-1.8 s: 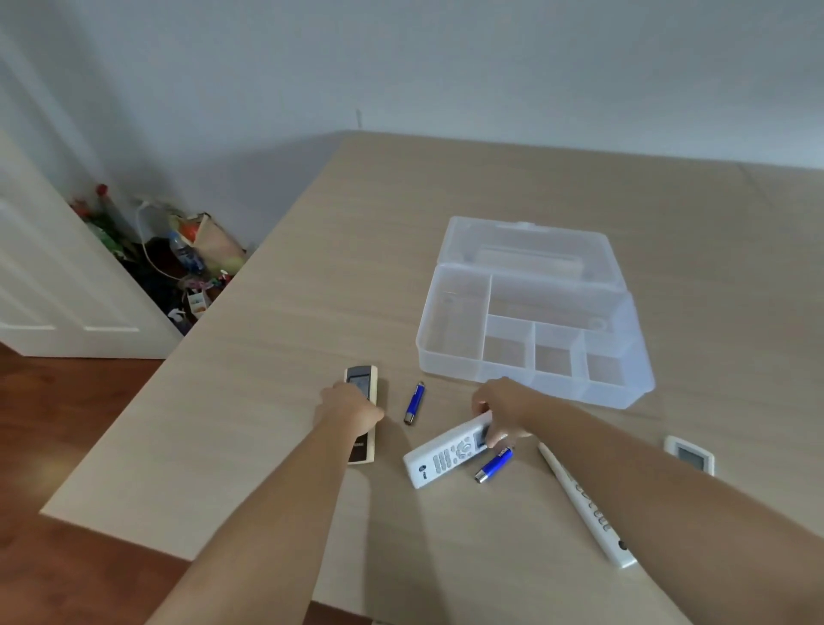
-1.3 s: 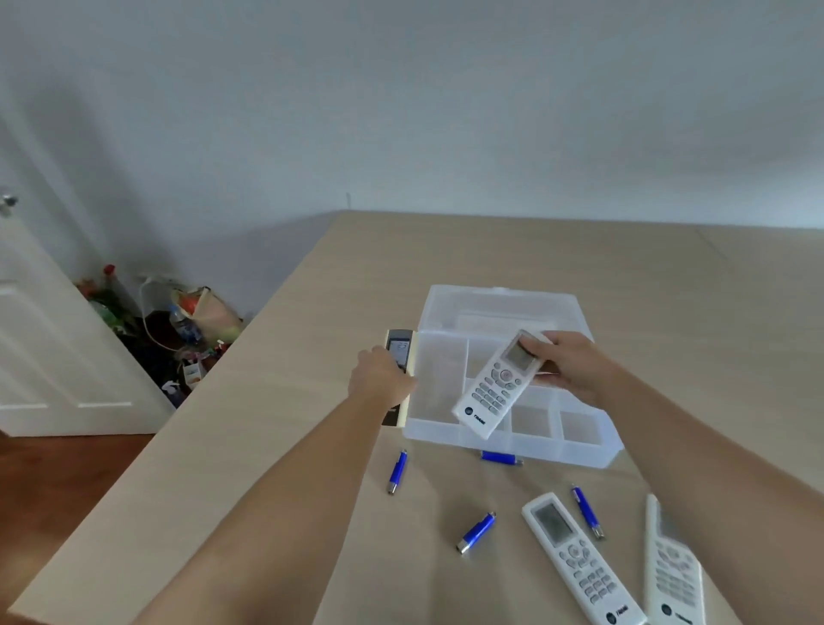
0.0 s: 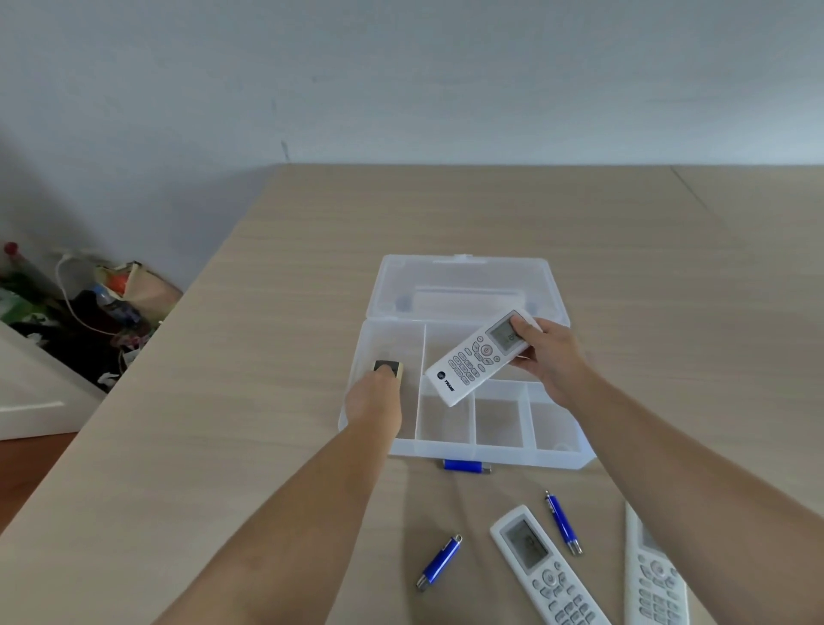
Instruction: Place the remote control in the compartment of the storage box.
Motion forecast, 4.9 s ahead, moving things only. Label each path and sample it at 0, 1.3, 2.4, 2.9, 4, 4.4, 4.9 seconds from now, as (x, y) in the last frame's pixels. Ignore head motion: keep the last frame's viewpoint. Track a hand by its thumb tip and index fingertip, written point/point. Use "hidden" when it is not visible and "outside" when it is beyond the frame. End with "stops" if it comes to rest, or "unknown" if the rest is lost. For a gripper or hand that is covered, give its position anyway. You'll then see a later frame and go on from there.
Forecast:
white remote control: (548, 575) (548, 575) (553, 582) (541, 578) (414, 336) (422, 329) (481, 341)
white remote control: (655, 575) (655, 575) (676, 606) (700, 578) (482, 344) (477, 346) (481, 362)
left hand: (382, 408)/(382, 383) (416, 384)/(415, 389) (533, 584)/(555, 533) (522, 610)/(522, 552) (439, 322)/(427, 329) (447, 321)/(433, 315) (483, 350)/(504, 325)
right hand: (512, 321)/(504, 328) (489, 380)/(510, 366) (628, 552)/(678, 535) (655, 501)/(665, 508) (527, 344)/(515, 342) (522, 343)/(517, 347) (574, 344)/(572, 323)

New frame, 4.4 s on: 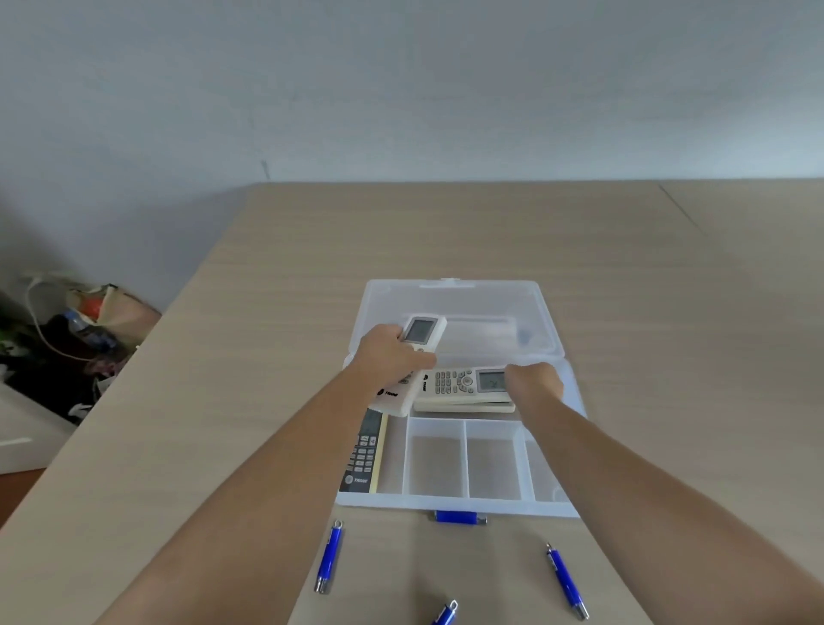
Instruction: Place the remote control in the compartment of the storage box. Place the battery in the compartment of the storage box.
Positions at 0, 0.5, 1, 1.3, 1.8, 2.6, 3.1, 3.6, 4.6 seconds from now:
white remote control: (408, 365) (471, 374) (463, 378) (462, 379) (458, 375) (464, 379) stops
white remote control: (466, 384) (468, 402) stops
blue battery: (328, 557) (328, 557) (328, 557) (328, 557) (328, 557) (326, 552) (403, 464) (497, 453) hidden
blue battery: (445, 615) (445, 615) (445, 615) (445, 615) (445, 615) (428, 598) (519, 457) (570, 483) hidden
left hand: (433, 360)/(418, 353) (473, 389)/(494, 359) (463, 387)/(481, 359) (460, 384)/(473, 365) (412, 369)/(418, 358) (331, 554)/(317, 575) (402, 465)/(400, 467) (495, 443)/(491, 453) (555, 465)/(553, 461)
right hand: (514, 379)/(509, 384) (569, 378)/(566, 355) (576, 383)/(562, 370) (574, 383)/(562, 373) (508, 379)/(501, 373) (445, 604)/(428, 592) (529, 444)/(524, 450) (567, 454)/(582, 462) (602, 464)/(604, 463)

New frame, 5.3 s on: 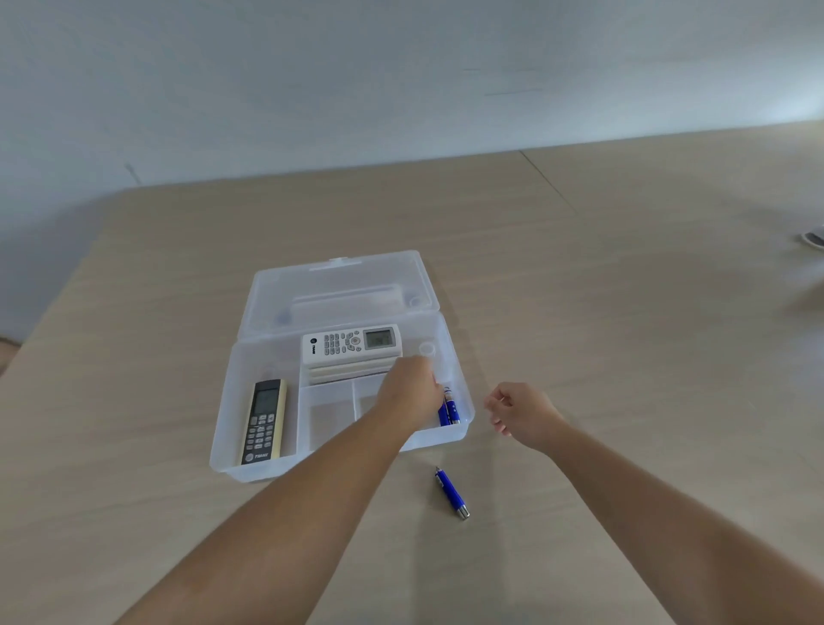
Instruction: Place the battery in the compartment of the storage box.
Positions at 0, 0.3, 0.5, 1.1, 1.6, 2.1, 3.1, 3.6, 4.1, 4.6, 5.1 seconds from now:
blue battery: (353, 465) (353, 465) (353, 465) (364, 467) (365, 487) (379, 475) (398, 370) (440, 418) (435, 423) (428, 422) (426, 418)
blue battery: (451, 492) (451, 492) (449, 488) (458, 513) (457, 511) (449, 436) (434, 411) stops
left hand: (425, 382)/(431, 390) (374, 450)/(379, 435) (370, 507)/(382, 484) (349, 494)/(358, 475) (353, 484)/(356, 468) (381, 485)/(391, 478) (390, 352)/(396, 348) (424, 389)/(429, 397) (432, 403)/(432, 398) (434, 399)/(430, 396) (442, 387)/(431, 400)
right hand: (488, 400)/(492, 414) (460, 467)/(466, 473) (445, 489)/(453, 486) (451, 512)/(459, 510) (454, 513)/(457, 509) (446, 431)/(442, 421) (439, 396)/(433, 397) (461, 382)/(462, 377) (461, 383)/(462, 381) (461, 383)/(461, 379) (468, 366)/(466, 373)

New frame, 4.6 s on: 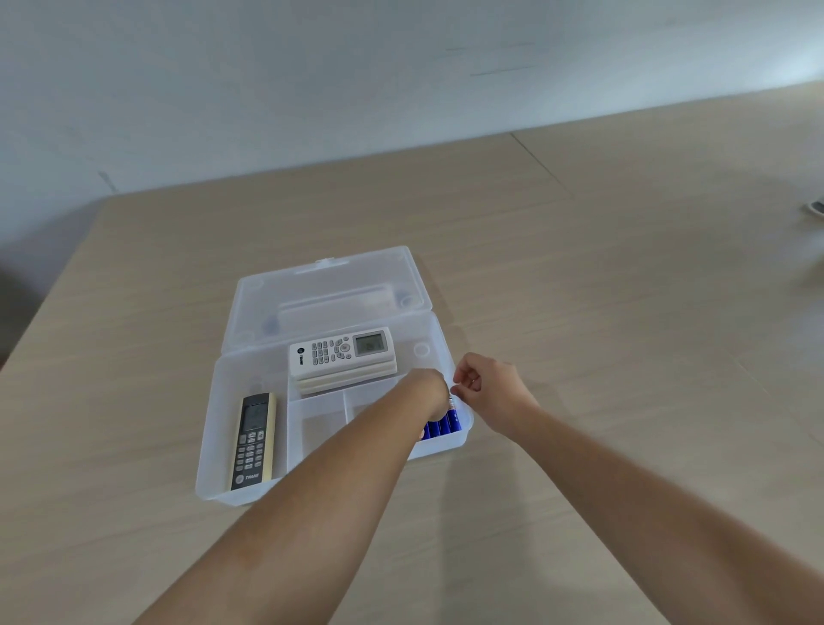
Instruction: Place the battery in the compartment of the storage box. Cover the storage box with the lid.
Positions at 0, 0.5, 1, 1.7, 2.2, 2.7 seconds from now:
translucent plastic storage box lid: (326, 298) (326, 298) (331, 294) (321, 260) (334, 361) (336, 409)
left hand: (431, 406)/(428, 401) (439, 393)/(428, 406) (248, 300)/(239, 295) (196, 272)/(210, 292) (195, 402)/(204, 391) (285, 494)/(261, 433)
right hand: (458, 388)/(459, 384) (465, 370)/(463, 378) (419, 282)/(421, 280) (417, 242)/(408, 255) (449, 338)/(436, 334) (401, 463)/(395, 404)

